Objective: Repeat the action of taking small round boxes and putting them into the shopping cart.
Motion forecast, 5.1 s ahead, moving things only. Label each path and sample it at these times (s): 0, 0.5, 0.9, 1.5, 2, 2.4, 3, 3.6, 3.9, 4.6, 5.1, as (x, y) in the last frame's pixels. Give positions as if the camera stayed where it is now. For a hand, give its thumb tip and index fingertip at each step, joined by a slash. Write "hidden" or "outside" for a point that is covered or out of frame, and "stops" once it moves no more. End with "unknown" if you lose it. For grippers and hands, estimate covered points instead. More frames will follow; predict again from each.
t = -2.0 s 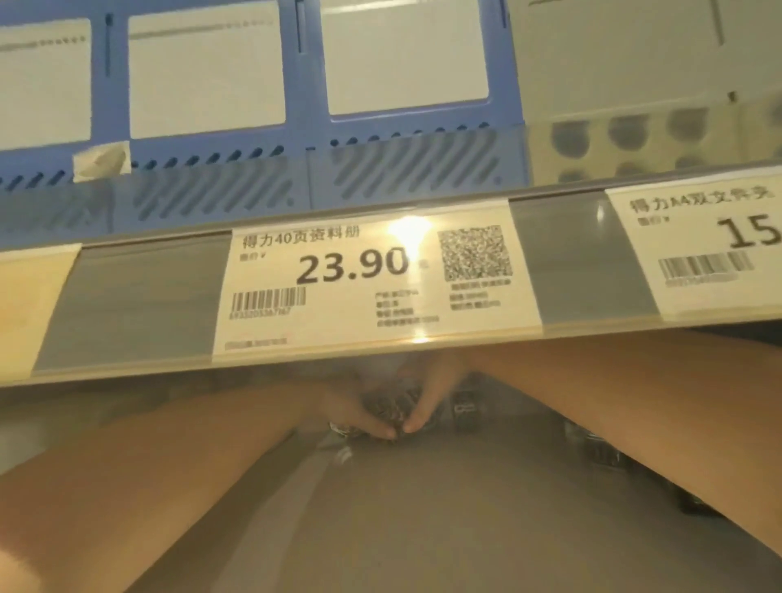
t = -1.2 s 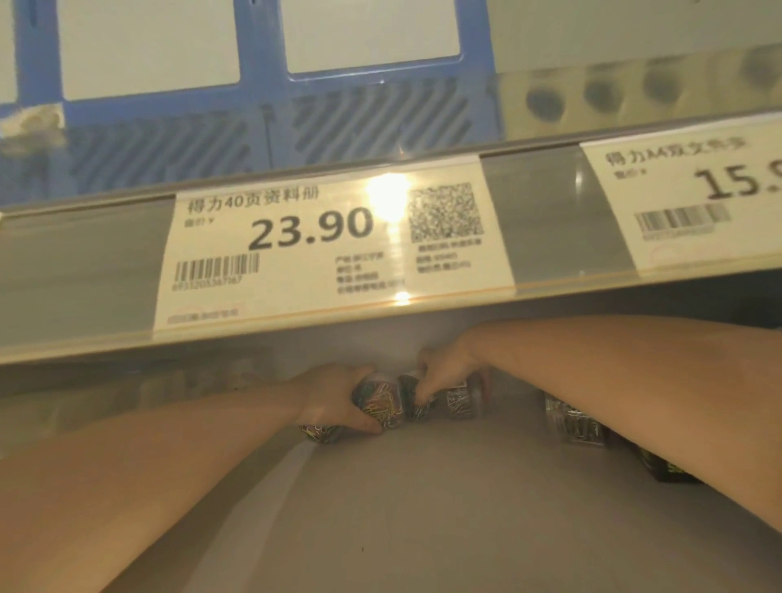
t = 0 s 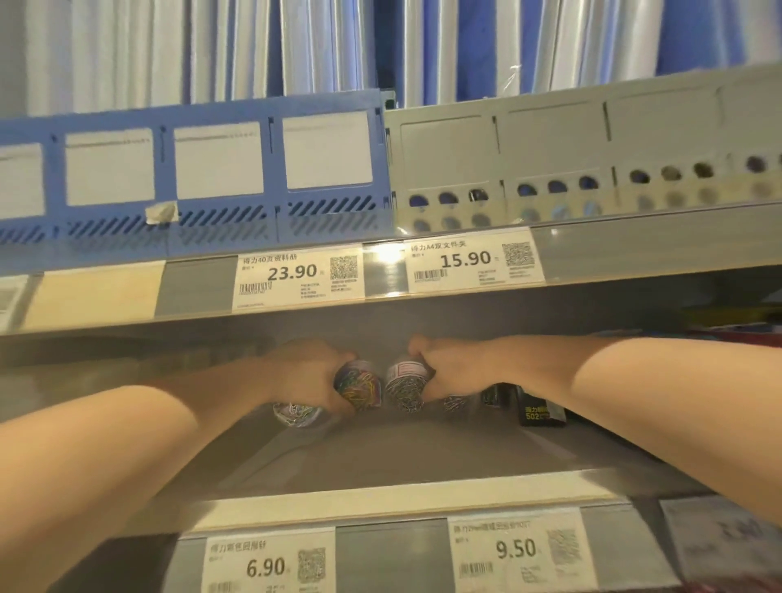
round box of colored paper clips: (359, 384) (343, 373) (364, 389) hidden hidden hidden hidden hidden hidden hidden hidden
round box of colored paper clips: (297, 410) (272, 419) (265, 462) hidden hidden hidden hidden hidden hidden hidden hidden
round box of silver paper clips: (407, 384) (406, 373) (456, 389) hidden hidden hidden hidden hidden hidden hidden hidden
round box of silver paper clips: (455, 397) (468, 409) (563, 470) hidden hidden hidden hidden hidden hidden hidden hidden
left hand: (360, 409)/(354, 375) (352, 398)/(344, 359) (365, 421)/(349, 356) unknown
right hand: (419, 397)/(412, 356) (414, 389)/(404, 333) (476, 430)/(458, 330) unknown

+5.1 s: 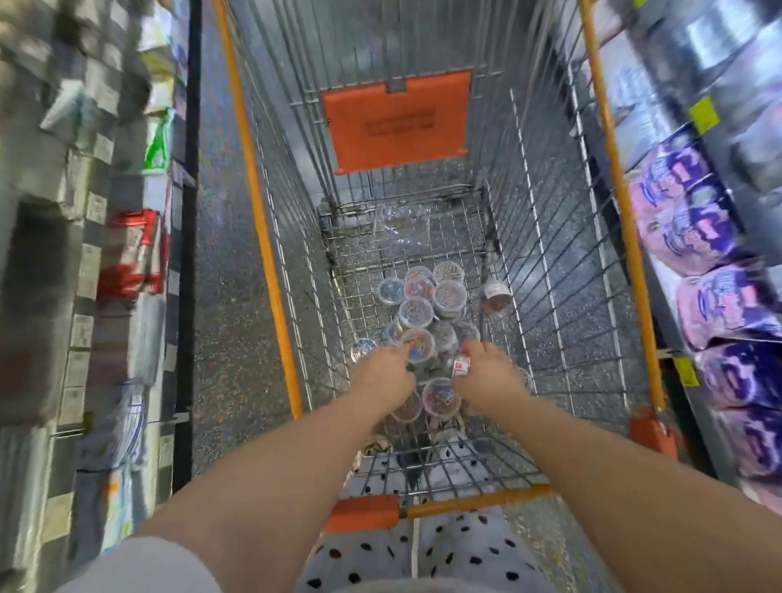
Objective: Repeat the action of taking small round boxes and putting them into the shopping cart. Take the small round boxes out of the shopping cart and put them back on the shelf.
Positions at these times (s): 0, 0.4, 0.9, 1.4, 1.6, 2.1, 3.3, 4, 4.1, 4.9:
left hand: (405, 372)/(408, 347) (440, 305)/(450, 262) unknown
right hand: (457, 375)/(462, 348) (475, 316)/(479, 277) unknown

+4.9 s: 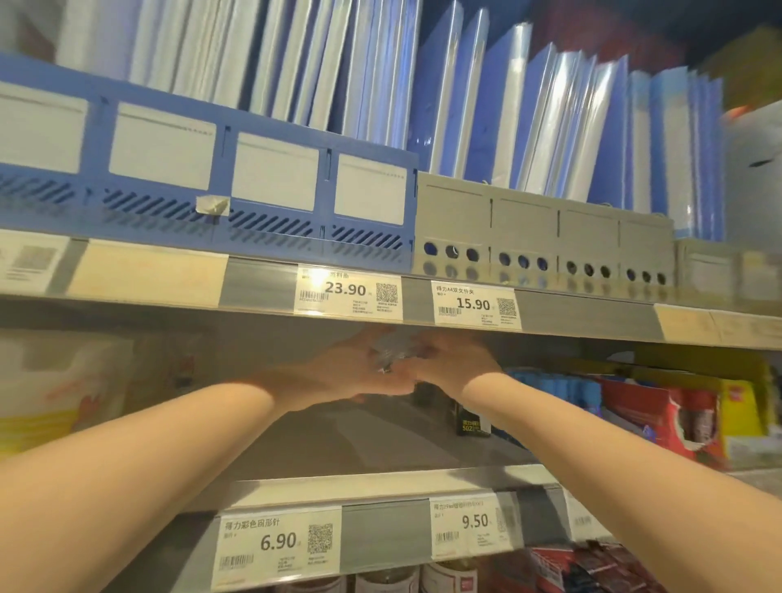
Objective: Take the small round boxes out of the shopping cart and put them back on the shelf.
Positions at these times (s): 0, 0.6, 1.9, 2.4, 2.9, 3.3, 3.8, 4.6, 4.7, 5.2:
round box of silver paper clips: (391, 358) (343, 410) (343, 422) (342, 420) (337, 418) (347, 414) (450, 448) hidden hidden hidden
round box of silver paper clips: hidden hidden hidden (409, 384) (418, 393) (410, 394) (535, 465) hidden hidden hidden
left hand: (420, 387)/(408, 324) (356, 442)/(356, 388) (355, 434)/(368, 399) (357, 434)/(369, 400) (354, 435)/(359, 399) (366, 432)/(371, 393) (489, 501)/(481, 402) unknown
right hand: (392, 360)/(395, 335) (376, 397)/(377, 348) unknown

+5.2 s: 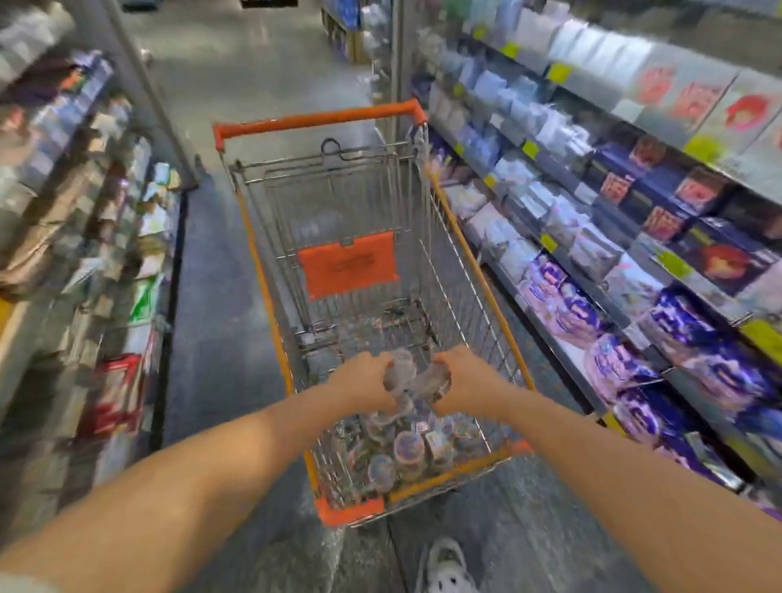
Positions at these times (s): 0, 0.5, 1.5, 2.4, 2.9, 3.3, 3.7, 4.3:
round box of colored paper clips: hidden hidden (368, 434) (354, 437) (349, 458) (356, 461) (353, 435) (363, 314)
round box of colored paper clips: hidden (341, 433) (341, 433) (341, 433) (337, 435) (338, 435) (340, 406) (367, 290)
round box of silver paper clips: (398, 373) (395, 403) (425, 406) (422, 398) stops
round box of silver paper clips: (430, 380) (424, 394) (447, 416) (445, 391) stops
left hand: (401, 407)/(392, 361) (403, 409)/(388, 390) (421, 406)/(423, 382) (357, 431)/(329, 434) (355, 437)/(330, 452) (368, 449)/(345, 454) (367, 417)/(341, 429) (384, 316)/(366, 307)
right hand: (430, 408)/(434, 363) (425, 400)/(430, 374) (434, 421)/(455, 400) (362, 404)/(349, 383) (342, 442)/(330, 425) (344, 445)/(332, 429) (333, 420)/(329, 399) (356, 306)/(358, 276)

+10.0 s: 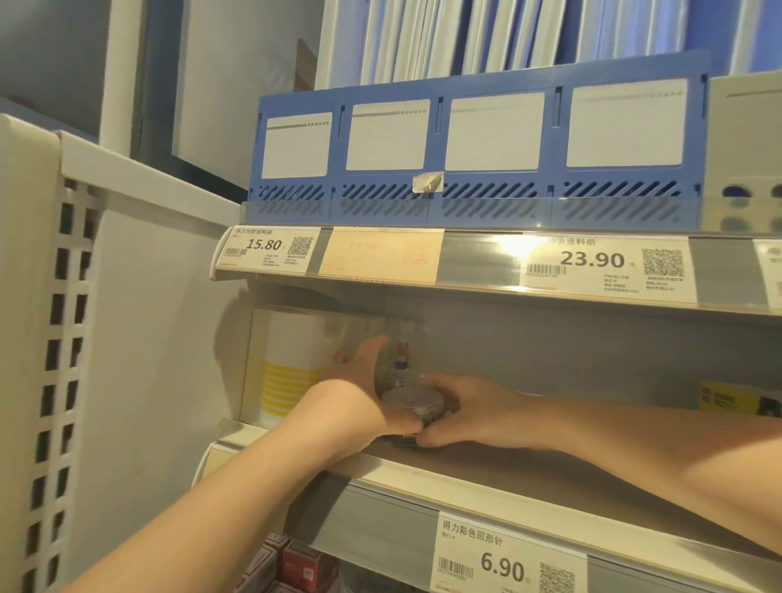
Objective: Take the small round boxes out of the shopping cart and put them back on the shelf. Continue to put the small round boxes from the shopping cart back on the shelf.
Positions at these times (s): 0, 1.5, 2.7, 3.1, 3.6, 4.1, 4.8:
round box of colored paper clips: (408, 430) (390, 390) (390, 391) (393, 391) (393, 386) (430, 556) hidden
round box of colored paper clips: (413, 405) (404, 362) (403, 364) (404, 363) (394, 366) (435, 493) hidden
left hand: (421, 423)/(394, 331) (405, 395)/(390, 325) (405, 402)/(390, 330) (400, 401)/(390, 334) (410, 395)/(400, 348) unknown
right hand: (412, 442)/(399, 402) (392, 385)/(397, 332) (385, 377)/(395, 361) (385, 378)/(395, 363) (417, 380)/(454, 349) unknown

